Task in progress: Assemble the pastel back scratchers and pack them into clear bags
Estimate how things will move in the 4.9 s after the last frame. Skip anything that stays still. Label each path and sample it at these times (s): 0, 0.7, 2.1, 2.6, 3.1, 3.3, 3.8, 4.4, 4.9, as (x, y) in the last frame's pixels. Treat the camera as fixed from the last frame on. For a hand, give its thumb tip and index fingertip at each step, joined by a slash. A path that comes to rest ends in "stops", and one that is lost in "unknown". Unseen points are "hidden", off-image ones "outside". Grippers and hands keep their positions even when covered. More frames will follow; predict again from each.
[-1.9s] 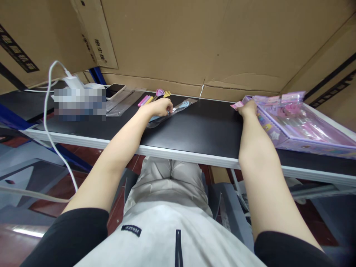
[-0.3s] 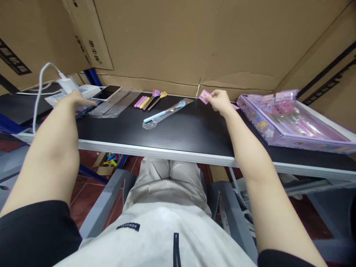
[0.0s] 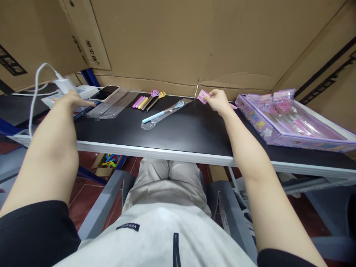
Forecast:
small pink label card: (204, 96) (202, 98) (196, 105) (198, 103) (198, 101) (197, 101) (196, 101) stops
left hand: (105, 102)/(84, 94) (138, 86)/(133, 87) (177, 116)/(189, 111) (185, 112)/(188, 112) (195, 113)/(193, 103) stops
right hand: (201, 97)/(206, 98) (200, 100)/(206, 99) (198, 107)/(197, 107) (199, 107)/(202, 102) (198, 105)/(203, 99) (198, 104)/(203, 99) (197, 106)/(202, 99) (197, 101)/(197, 101) (195, 104)/(199, 102)

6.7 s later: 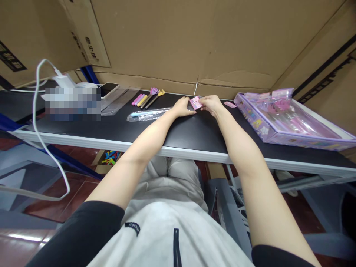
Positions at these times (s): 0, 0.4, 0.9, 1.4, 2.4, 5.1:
blue back scratcher in clear bag: (160, 113) (160, 113) (159, 114) (158, 114) (159, 113) (166, 94)
small pink label card: (196, 103) (196, 103) (195, 104) (194, 105) (193, 105) (142, 80)
left hand: (192, 113)/(189, 104) (194, 113)/(191, 106) (190, 104)/(188, 106) (189, 102)/(188, 104) (188, 102)/(188, 104) unknown
right hand: (197, 104)/(199, 101) (198, 103)/(199, 101) (196, 104)/(197, 102) (192, 107)/(198, 102) (191, 103)/(195, 103) (179, 107)/(186, 109)

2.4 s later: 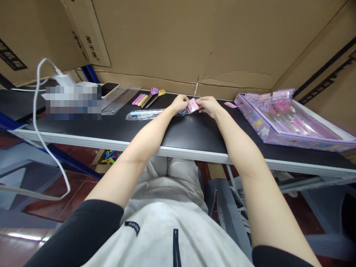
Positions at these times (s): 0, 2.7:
blue back scratcher in clear bag: (159, 113) (167, 94)
small pink label card: (193, 105) (143, 80)
right hand: (192, 103)/(195, 103) (180, 107)/(186, 109)

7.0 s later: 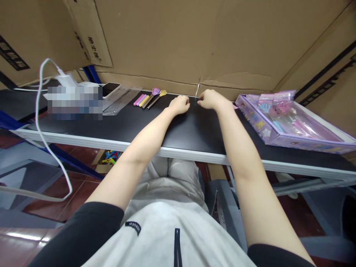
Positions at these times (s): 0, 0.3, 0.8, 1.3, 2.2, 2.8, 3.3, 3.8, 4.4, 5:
yellow claw with metal shaft: (157, 99) (157, 99) (157, 99) (159, 99) (185, 111) stops
yellow handle grip: (144, 101) (144, 101) (144, 101) (144, 101) (144, 101) (144, 101) (147, 98) (147, 98) (140, 94) (145, 94)
left hand: (188, 106)/(187, 107) (186, 111)/(187, 109) (155, 98)/(153, 95) (155, 108)/(154, 101) unknown
right hand: (197, 103)/(196, 101) (196, 112)/(193, 110) (197, 111)/(193, 109) (196, 112)/(191, 110) (190, 111)/(187, 112) (190, 112)/(187, 112) (190, 112)/(187, 112) (190, 111)/(187, 112) (190, 112)/(187, 112) (187, 112)/(184, 112)

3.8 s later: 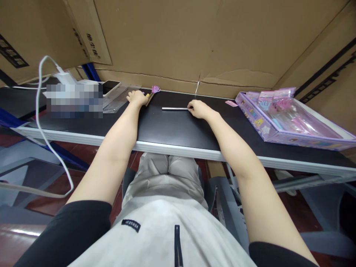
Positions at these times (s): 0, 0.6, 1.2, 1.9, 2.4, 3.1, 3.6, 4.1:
yellow claw with metal shaft: (185, 109) (185, 109) (185, 109) (186, 106) (188, 103) (192, 98) (191, 98) (188, 99)
yellow handle grip: (147, 96) (140, 91) (145, 91) (145, 89) (152, 84) (159, 96) (159, 95) (156, 92)
left hand: (151, 97)/(141, 96) (144, 94)/(135, 91) (148, 93)/(143, 92) (149, 95)/(145, 90) (155, 87)/(149, 86) (161, 100)/(158, 96) (160, 99)/(159, 95) (153, 78)/(148, 86)
right hand: (190, 109)/(187, 110) (190, 109)/(187, 110) (187, 110)/(184, 109) (187, 107)/(184, 108) (189, 104)/(185, 104) (189, 98)/(188, 98) (189, 100)/(187, 100) (186, 100)/(184, 101)

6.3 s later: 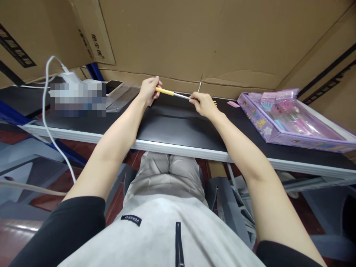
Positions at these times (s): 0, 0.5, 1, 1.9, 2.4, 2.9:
yellow claw with metal shaft: (192, 99) (193, 100) (193, 101) (191, 102) (176, 100) hidden
yellow handle grip: (165, 91) (173, 94) (173, 95) (176, 103) (168, 112) hidden
left hand: (165, 69)/(159, 83) (171, 74)/(167, 86) (173, 77)/(168, 88) (181, 105)/(177, 107) (174, 107)/(174, 106) unknown
right hand: (188, 100)/(186, 102) (187, 99)/(186, 101) (186, 100)/(185, 103) (186, 102)/(185, 103) (188, 103)/(187, 104) (189, 109)/(186, 108)

